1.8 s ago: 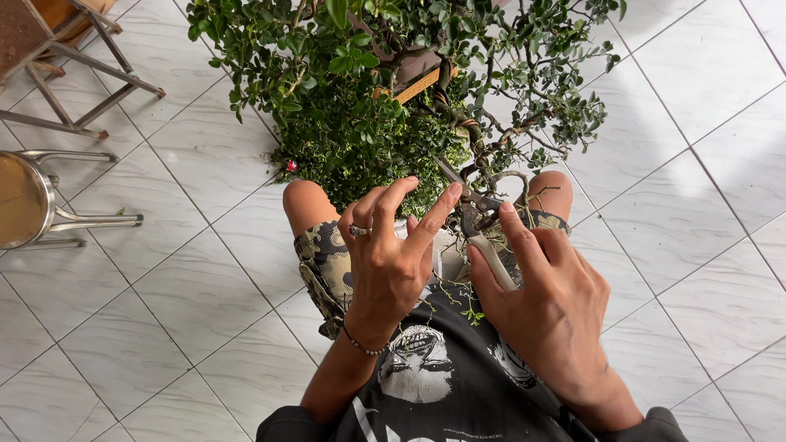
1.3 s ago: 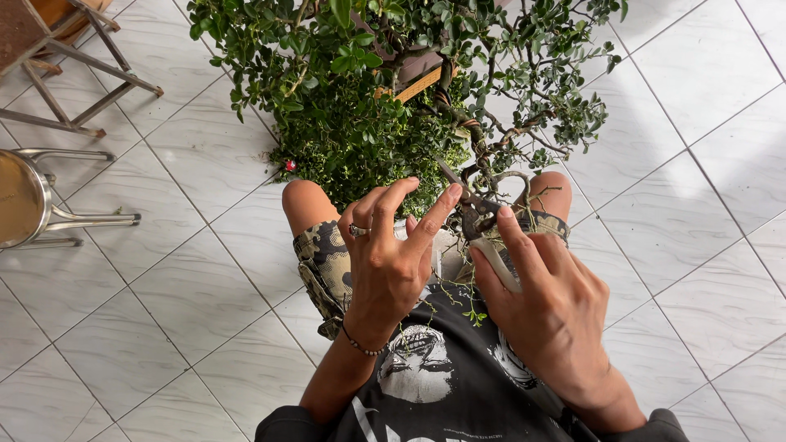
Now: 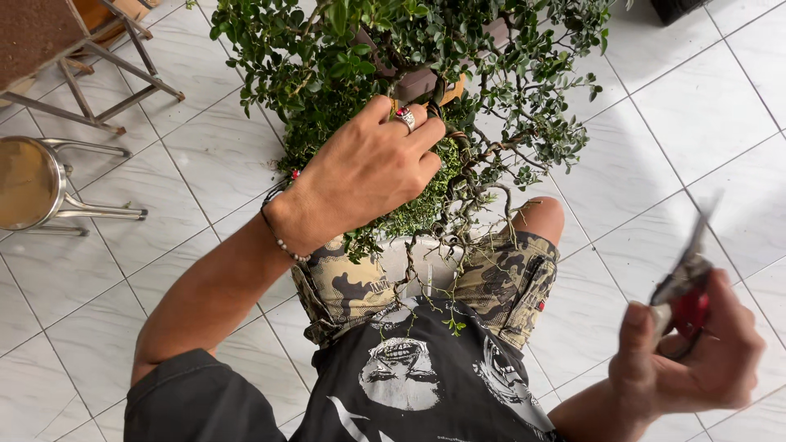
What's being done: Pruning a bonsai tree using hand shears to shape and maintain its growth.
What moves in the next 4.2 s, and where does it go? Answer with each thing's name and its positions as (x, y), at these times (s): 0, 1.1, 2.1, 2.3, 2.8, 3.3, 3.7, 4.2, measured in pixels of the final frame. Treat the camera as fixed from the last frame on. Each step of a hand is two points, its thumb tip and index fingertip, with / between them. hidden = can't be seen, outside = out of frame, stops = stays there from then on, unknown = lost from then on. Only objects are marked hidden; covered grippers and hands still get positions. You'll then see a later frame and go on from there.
pruning shears with red and white handles: (684, 285) (522, 179) (499, 173) (496, 173) (491, 177) (483, 175) (492, 174) (492, 173)
left hand: (413, 148)/(401, 172) (225, 272)/(229, 259) (328, 241)/(291, 231) stops
right hand: (639, 310)/(712, 282) (545, 213)/(534, 155) (528, 211)/(510, 151) (528, 205)/(510, 147) (558, 176)/(499, 161) (531, 183)/(494, 154) (540, 194)/(502, 154) (536, 199)/(501, 153)

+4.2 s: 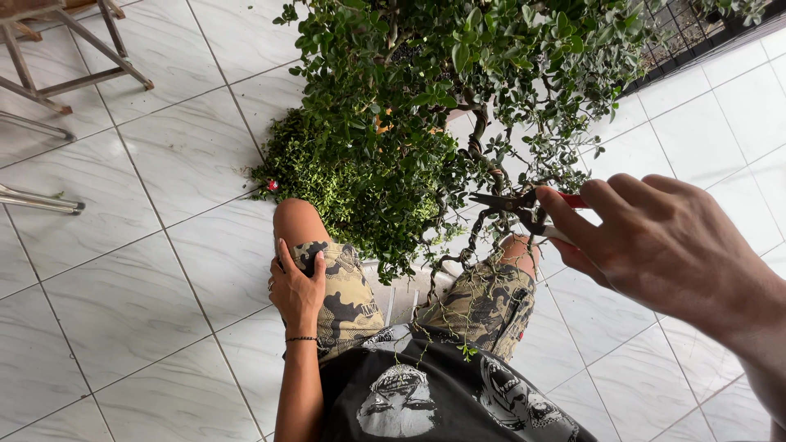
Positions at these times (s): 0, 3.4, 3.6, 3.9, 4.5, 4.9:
pruning shears with red and white handles: (533, 209) (526, 269) (528, 280) (520, 276) (497, 283) (575, 287)
right hand: (570, 236)/(546, 192) (509, 277)/(528, 275) (510, 286)/(527, 285) (504, 286)/(521, 285) (483, 284)/(500, 280) (565, 289)/(552, 280)

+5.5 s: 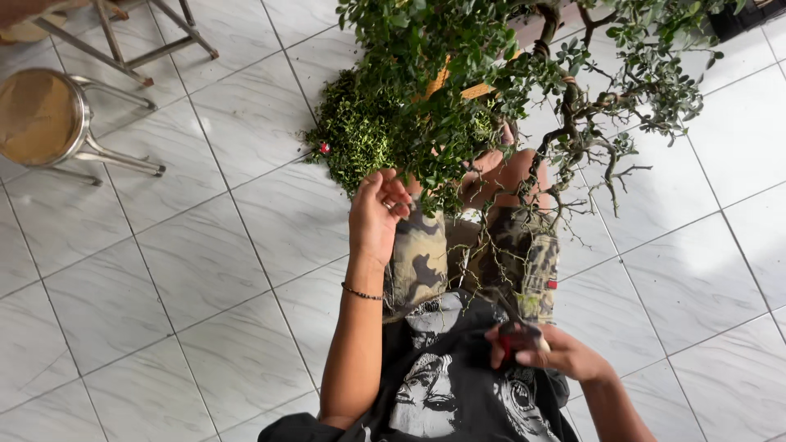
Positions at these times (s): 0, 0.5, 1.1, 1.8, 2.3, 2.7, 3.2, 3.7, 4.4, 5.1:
pruning shears with red and white handles: (518, 331) (460, 259) (441, 256) (703, 325) (491, 283) (468, 265) (465, 265) (459, 267) (462, 273) (455, 273)
left hand: (381, 178)/(392, 175) (413, 212)/(401, 197) (427, 213)/(415, 202) (431, 219)/(421, 219) (418, 213)/(408, 213) (416, 211)/(403, 211) (414, 211)/(401, 209) (416, 211)/(401, 210) (412, 213)/(397, 213) (411, 214)/(389, 218)
right hand: (521, 359)/(491, 346) (473, 260)/(452, 284) (456, 261)/(426, 278) (680, 307)/(686, 288) (509, 298)/(498, 315) (486, 274)/(489, 294) (482, 272)/(479, 296) (477, 274)/(478, 299) (472, 286)/(472, 305) (466, 284)/(461, 305)

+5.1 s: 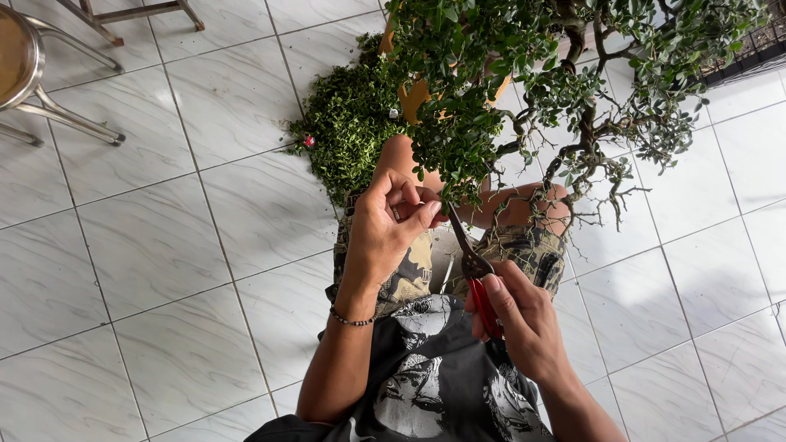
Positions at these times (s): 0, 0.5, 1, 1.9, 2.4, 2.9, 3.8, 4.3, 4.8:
pruning shears with red and white handles: (475, 268) (479, 274) (474, 267) (476, 269) (476, 269) (484, 265) (481, 264) (496, 274) (484, 266)
left hand: (436, 206)/(414, 207) (441, 209)/(428, 205) (444, 204)/(426, 201) (445, 205)/(429, 202) (440, 201)/(426, 197) (447, 204)/(432, 194) (451, 204)/(437, 196) stops
right hand: (488, 279)/(476, 301) (491, 285)/(476, 305) (486, 277)/(472, 296) (485, 283)/(467, 301) (487, 285)/(474, 306) (499, 276)/(493, 300) (489, 278)/(478, 298) (504, 288)/(496, 308) (489, 284)/(484, 289)

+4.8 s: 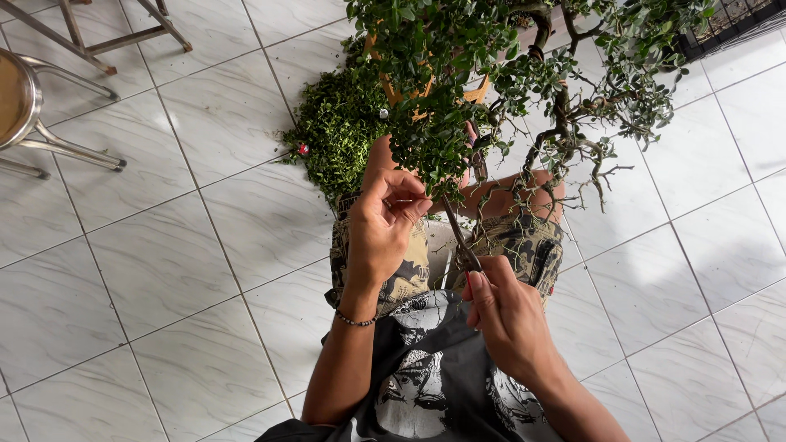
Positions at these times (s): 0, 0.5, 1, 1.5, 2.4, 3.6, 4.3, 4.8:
pruning shears with red and white handles: (469, 260) (464, 261) (566, 306) (527, 299) (670, 294) (488, 214) (487, 217) (485, 211)
left hand: (430, 201)/(418, 191) (426, 199)/(418, 192) (384, 182)/(381, 177) (367, 170)/(368, 165) (419, 189)/(416, 173) (431, 184)/(432, 174) (430, 184)/(431, 175) (429, 183)/(428, 152)
right hand: (474, 279)/(472, 283) (468, 280)/(470, 271) (577, 333)/(562, 303) (515, 306)/(541, 289) (650, 312)/(672, 278) (480, 246)/(499, 218) (479, 249)/(498, 219) (476, 242)/(499, 210)

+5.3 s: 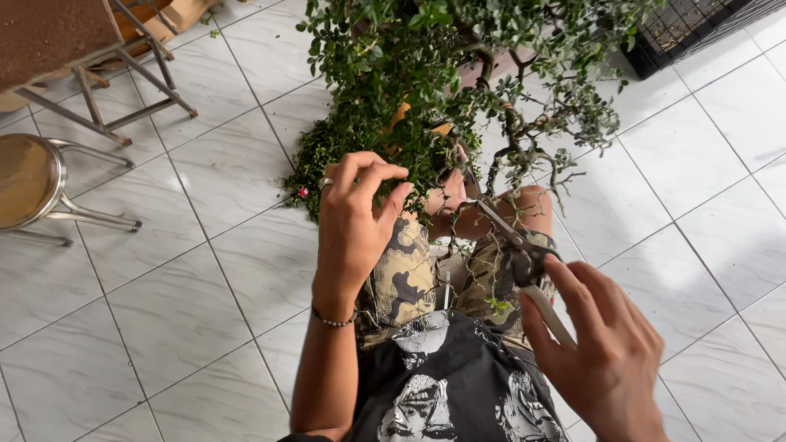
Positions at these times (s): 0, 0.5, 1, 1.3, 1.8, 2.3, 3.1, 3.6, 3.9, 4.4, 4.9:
pruning shears with red and white handles: (531, 260) (567, 270) (574, 267) (563, 269) (557, 269) (543, 268) (457, 225) (448, 221) (449, 222) stops
left hand: (408, 186)/(402, 170) (404, 189)/(404, 179) (398, 181)/(403, 191) (393, 183)/(405, 193) (394, 181)/(404, 195) (397, 183)/(403, 193) (403, 185)/(410, 185) (400, 189)/(412, 189) (398, 189)/(412, 187) stops
right hand: (522, 292)/(544, 263) (564, 300)/(592, 278) (569, 300)/(598, 275) (563, 303)/(589, 277) (557, 305)/(583, 277) (541, 302)/(564, 275) (452, 254)/(468, 225) (443, 247)/(459, 220) (446, 248)/(460, 222) (451, 258)/(469, 224) (453, 254)/(468, 221)

